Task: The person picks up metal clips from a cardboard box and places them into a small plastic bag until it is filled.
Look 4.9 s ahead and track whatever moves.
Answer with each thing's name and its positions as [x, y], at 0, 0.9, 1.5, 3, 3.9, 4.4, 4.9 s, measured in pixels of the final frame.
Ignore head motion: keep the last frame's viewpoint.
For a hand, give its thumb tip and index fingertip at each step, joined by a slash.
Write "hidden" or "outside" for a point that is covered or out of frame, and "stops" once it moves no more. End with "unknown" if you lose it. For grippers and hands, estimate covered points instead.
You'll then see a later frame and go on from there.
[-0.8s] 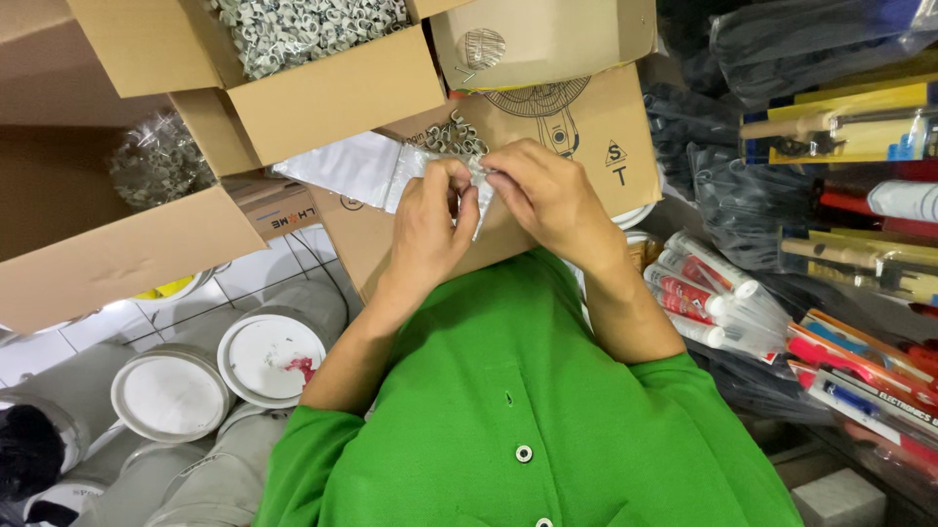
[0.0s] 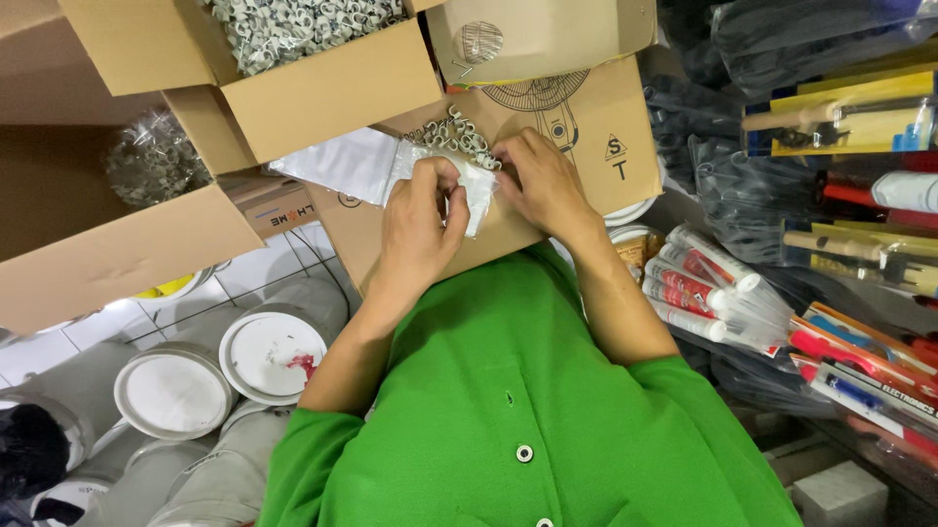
small clear plastic bag of clips: [472, 193] [479, 192] [493, 191] [497, 144] [475, 177] [456, 183] [351, 207]
left hand: [461, 190]/[449, 175] [473, 193]/[462, 174] [485, 192]/[488, 152] [475, 166]/[481, 148] [483, 188]/[481, 163] [445, 192]/[451, 181] [335, 222]/[343, 205]
right hand: [498, 177]/[501, 152] [515, 169]/[509, 150] [523, 162]/[514, 171] [523, 166]/[515, 139] [494, 165]/[491, 149] [467, 195]/[469, 163] [371, 217]/[365, 189]

